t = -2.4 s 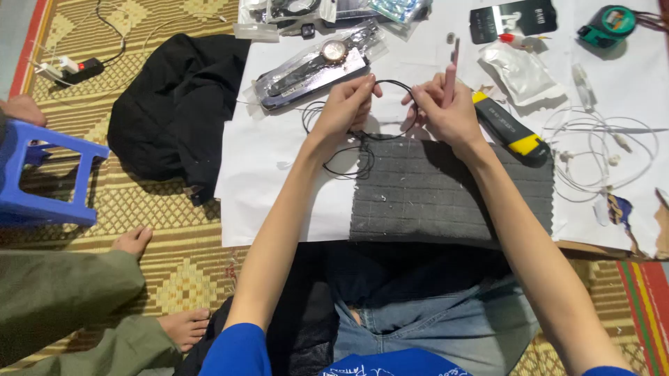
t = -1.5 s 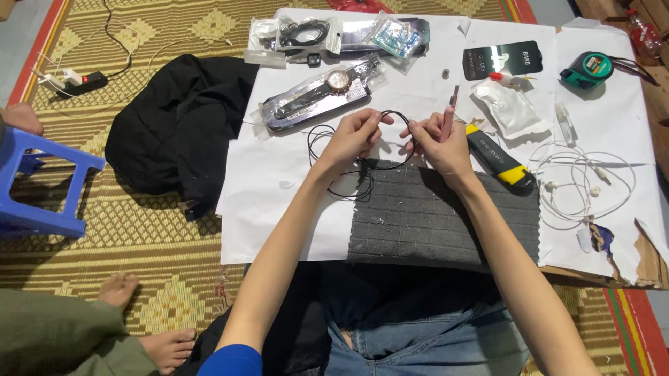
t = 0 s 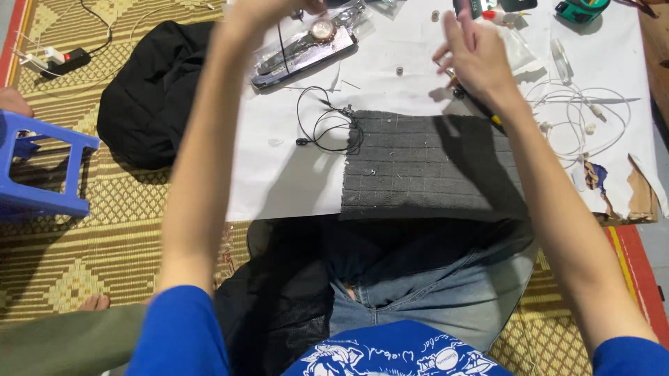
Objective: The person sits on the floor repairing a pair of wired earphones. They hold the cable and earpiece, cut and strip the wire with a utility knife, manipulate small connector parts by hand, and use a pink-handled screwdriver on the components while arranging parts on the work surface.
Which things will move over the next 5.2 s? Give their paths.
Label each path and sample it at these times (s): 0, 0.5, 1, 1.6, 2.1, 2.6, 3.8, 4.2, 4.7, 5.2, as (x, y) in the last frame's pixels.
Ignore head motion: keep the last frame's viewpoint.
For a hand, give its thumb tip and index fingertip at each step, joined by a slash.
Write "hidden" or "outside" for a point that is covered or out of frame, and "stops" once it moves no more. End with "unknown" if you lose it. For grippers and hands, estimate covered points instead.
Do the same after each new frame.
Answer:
coiled black audio cable: (283, 44) hidden hidden (371, 55) (371, 49) (383, 55) (379, 51) (382, 53) (383, 55) (385, 35)
pink-handled screwdriver: (466, 23) (407, 92) (398, 110) stops
yellow and black utility knife: (476, 101) (476, 101) (479, 81) (499, 74) (501, 81) stops
right hand: (446, 25)/(450, 64) (402, 106)/(419, 106) (467, 85)/(476, 84) (487, 90)/(512, 77) (424, 60)/(434, 57) (409, 52)/(414, 50) (420, 37)/(421, 35) (420, 42)/(421, 33) (427, 33)/(431, 22) outside

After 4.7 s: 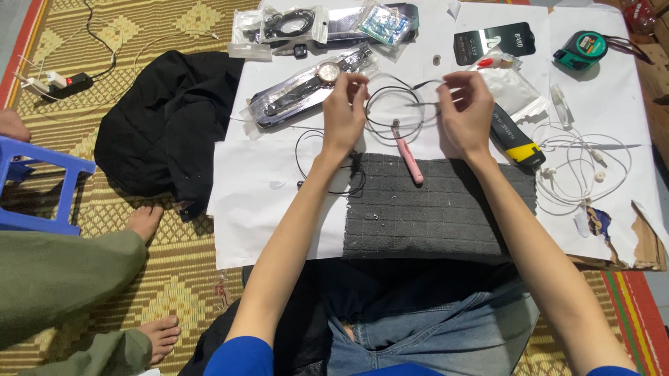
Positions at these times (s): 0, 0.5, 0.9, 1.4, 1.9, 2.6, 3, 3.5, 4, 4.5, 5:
coiled black audio cable: (395, 108) (397, 91) (394, 97) (394, 104) (400, 83) (274, 116) (290, 120) stops
black wired earphones: (326, 167) (326, 167) (326, 167) (326, 167) (333, 187) (343, 197) (322, 181) (390, 78) (396, 129) (396, 132) (396, 137)
left hand: (366, 88)/(366, 78) (345, 65)/(349, 74) (388, 108)/(384, 104) (339, 182)/(327, 164) (347, 160)/(342, 154) (355, 156)/(350, 138) (337, 119)/(340, 97) (378, 15)/(378, 35) (391, 93)/(384, 80) (400, 125)/(399, 87) (398, 112)/(401, 92)
right hand: (439, 89)/(443, 79) (486, 60)/(507, 49) (428, 95)/(429, 92) (408, 159)/(393, 125) (397, 112)/(405, 105) (304, 147)/(296, 139) (353, 57)/(351, 50) (411, 80)/(414, 79) (419, 90)/(390, 116) (409, 123)/(414, 115) (403, 116)/(407, 110)

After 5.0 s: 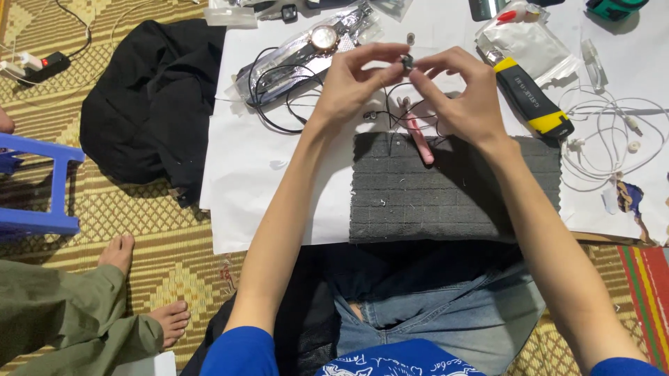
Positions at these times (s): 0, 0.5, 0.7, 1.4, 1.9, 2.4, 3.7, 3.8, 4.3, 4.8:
black wired earphones: (403, 104) (419, 107) (418, 108) (405, 107) (407, 107) (413, 96) (417, 88) (417, 88) (418, 91) (421, 98)
yellow and black utility knife: (529, 97) (529, 97) (523, 70) (434, 119) (436, 117) (447, 108) (445, 95) (445, 95) (439, 95) (474, 71)
left hand: (404, 73)/(408, 49) (409, 74)/(410, 57) (406, 71)/(407, 54) (405, 60)/(401, 44) (413, 64)/(404, 44) (420, 49)/(418, 30) (414, 52)/(404, 33) (415, 53)/(405, 32) (423, 48)/(409, 32) (412, 47)/(400, 28)
right hand: (410, 78)/(415, 71) (481, 62)/(505, 51) (511, 72)/(535, 65) (449, 104)/(417, 120) (451, 100)/(420, 122) (467, 90)/(428, 112) (446, 100)/(444, 71) (446, 99)/(441, 72) (448, 91)/(433, 92) (476, 64)/(464, 81)

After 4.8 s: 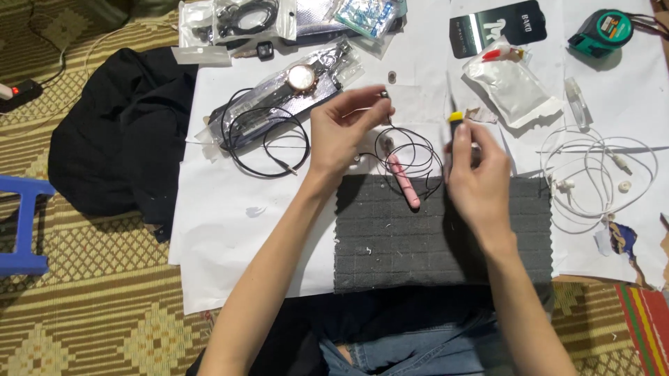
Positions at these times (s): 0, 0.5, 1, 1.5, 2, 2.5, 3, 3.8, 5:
black wired earphones: (403, 155) (399, 158) (400, 160) (382, 151) (396, 154) (416, 147) (419, 145) (387, 147) (383, 148)
pink-handled screwdriver: (402, 179) (402, 179) (402, 179) (402, 179) (415, 159) (409, 154) stops
yellow and black utility knife: (458, 136) (493, 127) (521, 142) stops
small clear tube: (577, 103) (577, 103) (577, 103) (577, 103) (577, 103) (577, 103) (597, 115) (396, 90) (388, 103)
left hand: (392, 105)/(380, 84) (359, 97)/(360, 77) (364, 96)/(360, 76) (364, 93)/(362, 72) (364, 91)/(362, 71) (370, 99)/(373, 76) (374, 99)/(377, 77) (372, 97)/(370, 77) (370, 95)/(370, 81)
right hand: (459, 125)/(447, 138) (473, 120)/(492, 95) (415, 111)/(427, 107) (386, 157)/(406, 153) (392, 117)/(399, 113) (613, 87)/(618, 90) (587, 98)/(600, 74) (390, 95)/(396, 65) (386, 96)/(370, 78)

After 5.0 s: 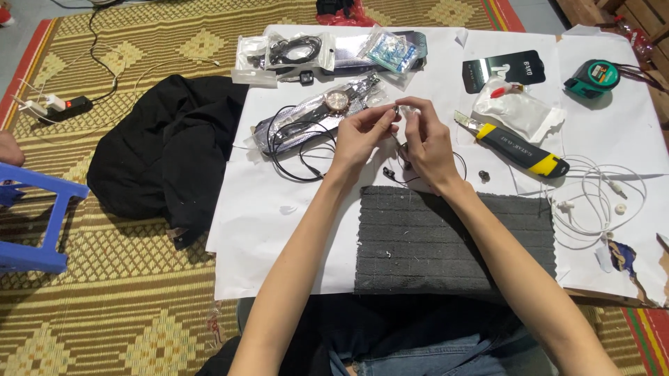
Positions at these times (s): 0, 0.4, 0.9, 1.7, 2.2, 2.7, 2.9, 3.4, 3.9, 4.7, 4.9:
black wired earphones: (401, 159) (400, 158) (391, 160) (406, 159) (427, 154) (427, 152) (419, 155) (422, 156) stops
yellow and black utility knife: (515, 147) (515, 147) (515, 147) (515, 147) (515, 147) (515, 147) (505, 141) (510, 128) (498, 125) (498, 134) (509, 142)
small clear tube: (409, 119) (408, 122) (404, 124) (416, 118) (617, 84) hidden hidden hidden hidden hidden (571, 142)
left hand: (394, 113)/(393, 104) (400, 117)/(394, 105) (399, 121)/(394, 106) (416, 122)/(411, 108) (402, 114)/(403, 104) (366, 86)/(369, 74) (361, 89)/(362, 74) (364, 91)/(366, 78) (368, 94)/(369, 81) (375, 98)/(376, 83) (375, 98)/(376, 83)
right hand: (408, 113)/(395, 99) (408, 115)/(402, 104) (399, 118)/(401, 109) (421, 110)/(417, 109) (598, 81)/(609, 74) (536, 127)/(545, 124) (505, 147)/(523, 138) (512, 125)/(522, 129) (505, 108)/(490, 114) (503, 119)/(510, 118) (457, 139)/(466, 150)

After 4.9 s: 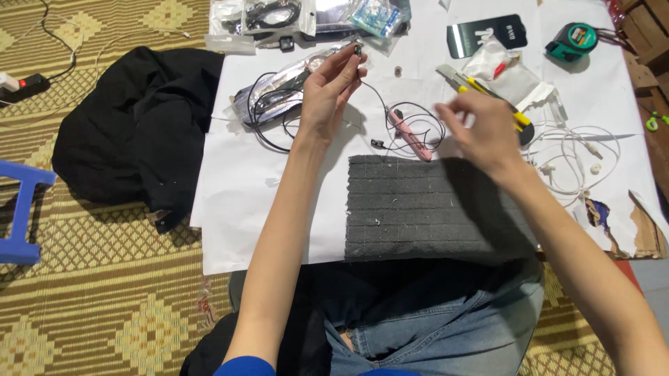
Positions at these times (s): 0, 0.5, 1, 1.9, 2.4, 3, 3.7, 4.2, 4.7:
black wired earphones: (409, 125) (387, 125) (398, 123) (389, 158) stops
pink-handled screwdriver: (410, 136) (402, 134) (416, 103) (448, 70) (399, 73) (405, 76) (393, 84) (397, 82) (398, 74)
left hand: (356, 64)/(356, 48) (357, 66)/(357, 48) (359, 65)/(359, 48) (366, 72)/(366, 59) (370, 71)/(370, 67) (368, 74)/(368, 71) (370, 75)/(367, 68) (375, 77)/(366, 68) (379, 81)/(368, 72)
right hand: (440, 106)/(449, 118) (398, 142)/(413, 135) (411, 99)/(413, 103) (481, 33)/(452, 30) (385, 85)/(393, 73) (390, 76)/(393, 80) (383, 81)/(385, 85) (384, 80)/(388, 82) (383, 79)/(389, 78)

